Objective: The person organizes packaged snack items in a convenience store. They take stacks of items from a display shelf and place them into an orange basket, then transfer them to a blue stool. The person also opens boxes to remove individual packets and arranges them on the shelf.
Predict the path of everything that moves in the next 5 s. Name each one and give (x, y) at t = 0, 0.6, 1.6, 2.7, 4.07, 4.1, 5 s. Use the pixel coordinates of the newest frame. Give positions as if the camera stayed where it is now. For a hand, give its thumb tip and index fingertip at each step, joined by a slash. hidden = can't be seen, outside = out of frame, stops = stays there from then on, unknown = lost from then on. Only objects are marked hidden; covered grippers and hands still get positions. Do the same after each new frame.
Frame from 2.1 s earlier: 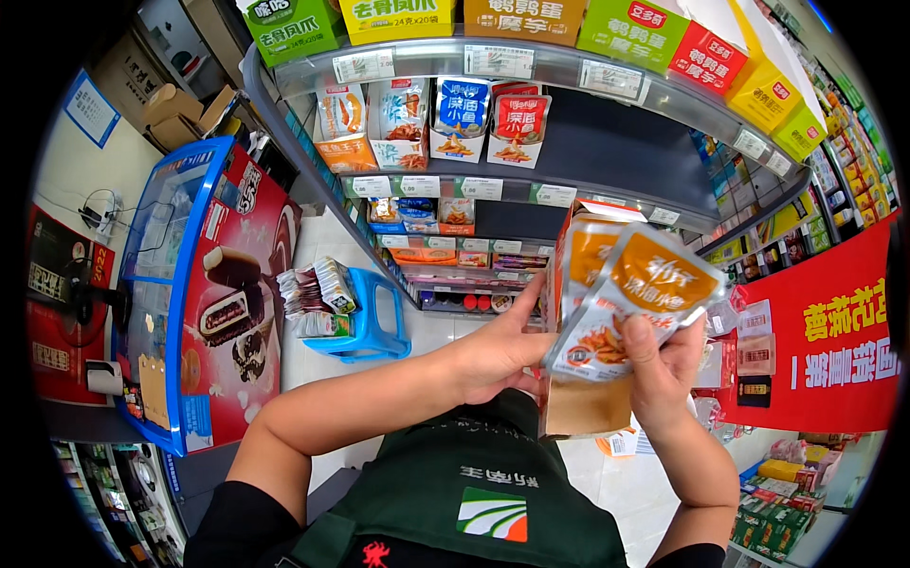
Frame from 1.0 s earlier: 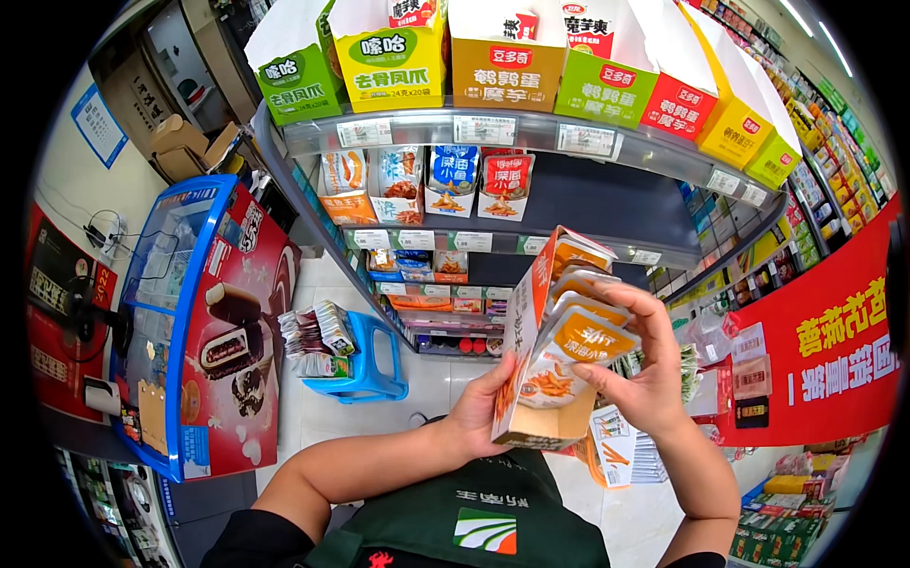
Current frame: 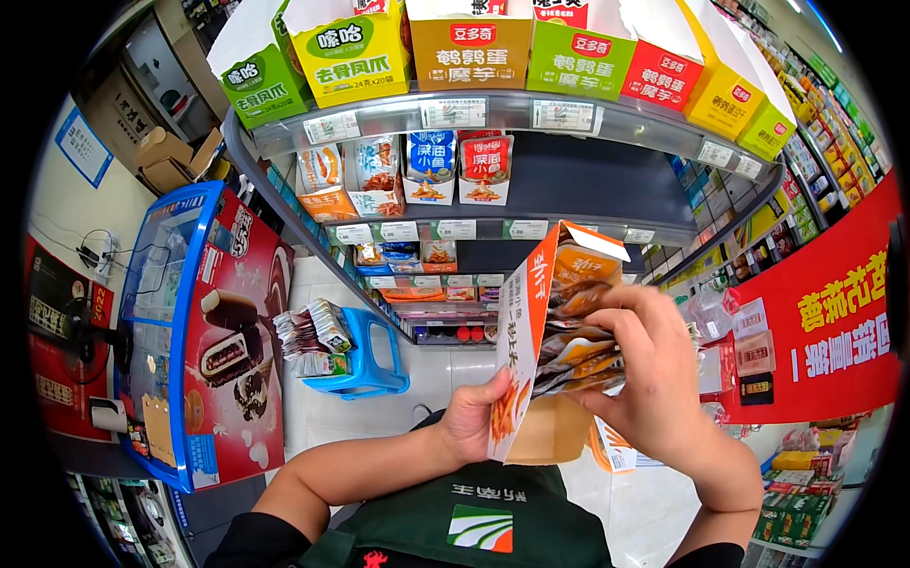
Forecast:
bunch of golden-brown snack packets: (580, 358) (576, 336) (550, 415) hidden hidden hidden hidden
brown and orange snack display box: (552, 345) (550, 325) (534, 370) (565, 338) (559, 329) (562, 327) (597, 236)
left hand: (502, 369)/(550, 367) (496, 356)/(543, 361) (494, 331)/(553, 341) (521, 315)/(583, 332) (504, 322)/(556, 328) (504, 321)/(557, 326) (553, 241)/(593, 243)
right hand: (593, 392)/(603, 319) (570, 363)/(608, 231) (568, 437)/(532, 332) (578, 310)/(556, 314) (579, 266)/(584, 255) (579, 266)/(584, 253) (621, 284)/(623, 250)

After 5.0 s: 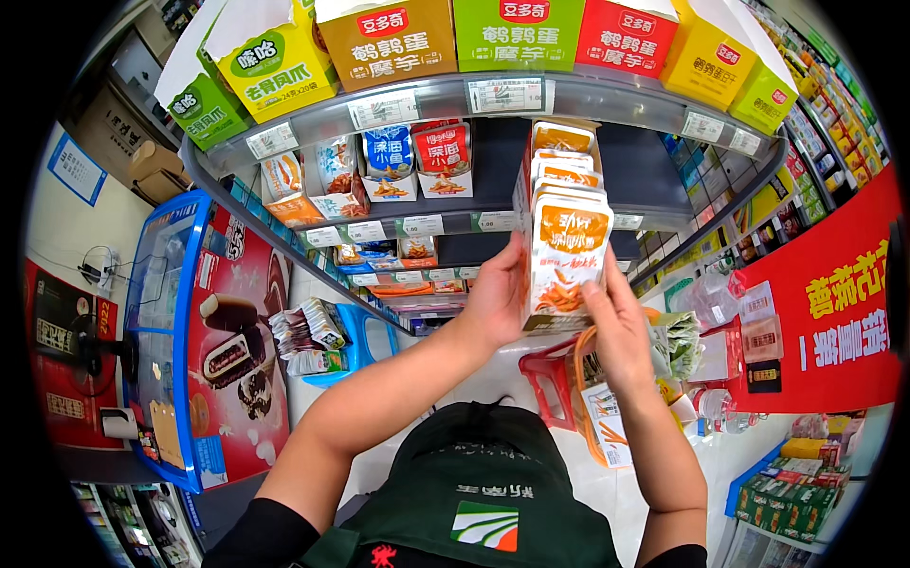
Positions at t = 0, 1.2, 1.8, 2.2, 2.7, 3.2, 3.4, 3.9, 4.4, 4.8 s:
brown and orange snack display box: (564, 227) (501, 162) stops
orange and white snack display box: (417, 251) (417, 251) (423, 247) (431, 255) (508, 347) (622, 210) (595, 167) (550, 155) (554, 162) (554, 162)
left hand: (521, 233)/(566, 233) (432, 277)/(431, 255) (413, 293)/(404, 261) (415, 278)/(410, 275) (501, 401)/(503, 372) (604, 284)/(574, 240) (591, 250)/(559, 198) (555, 261)/(535, 216) (413, 305)/(395, 276) (395, 311)/(378, 276)
right hand: (593, 280)/(598, 241) (500, 239)/(504, 217) (435, 266)/(439, 257) (437, 287)/(443, 283) (532, 426)/(535, 422) (639, 292)/(648, 288) (614, 216)/(620, 210) (571, 196)/(571, 174) (422, 287)/(417, 267) (402, 283)/(391, 256)

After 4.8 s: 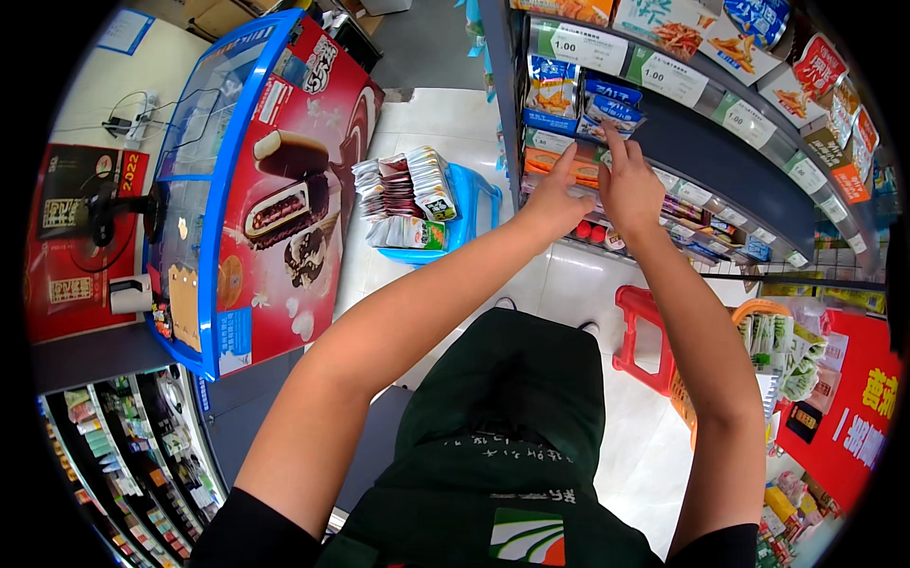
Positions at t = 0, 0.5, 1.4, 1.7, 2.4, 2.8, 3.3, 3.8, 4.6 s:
box of dark blue snack packets: (610, 109) (612, 106) (738, 329) (862, 398) hidden hidden hidden hidden hidden
box of blue and white snack packets: (552, 94) (552, 94) (552, 94) (552, 94) (552, 94) (552, 94) (552, 94) (555, 101) (686, 250)
left hand: (593, 203)/(572, 145) (591, 175)/(578, 160) (685, 392)/(689, 341) (809, 457)/(816, 378) (877, 255)/(854, 214) (855, 257)/(830, 208) (658, 184)/(642, 156) (546, 151)/(539, 145) (655, 320)/(649, 283)
right hand: (609, 168)/(608, 125) (602, 124)/(609, 123) (684, 426)/(695, 421) (789, 476)/(800, 473) (871, 224)/(873, 222) (861, 215)/(868, 208) (686, 199)/(688, 182) (565, 133)/(572, 123) (670, 364)/(676, 362)

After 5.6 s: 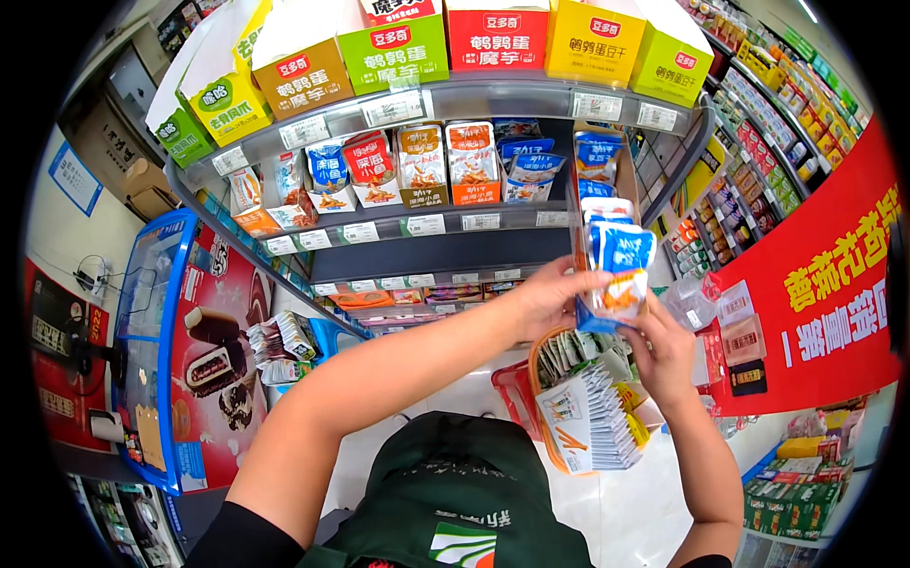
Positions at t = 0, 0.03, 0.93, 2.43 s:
box of blue and white snack packets: (610, 234) (608, 228) (570, 162) (415, 202)
left hand: (609, 275)/(611, 269) (605, 262)/(608, 261) (569, 218)/(551, 215) (246, 320)/(278, 302)
right hand: (624, 331)/(632, 323) (623, 320)/(631, 312) (584, 197)/(592, 185) (262, 342)/(273, 301)

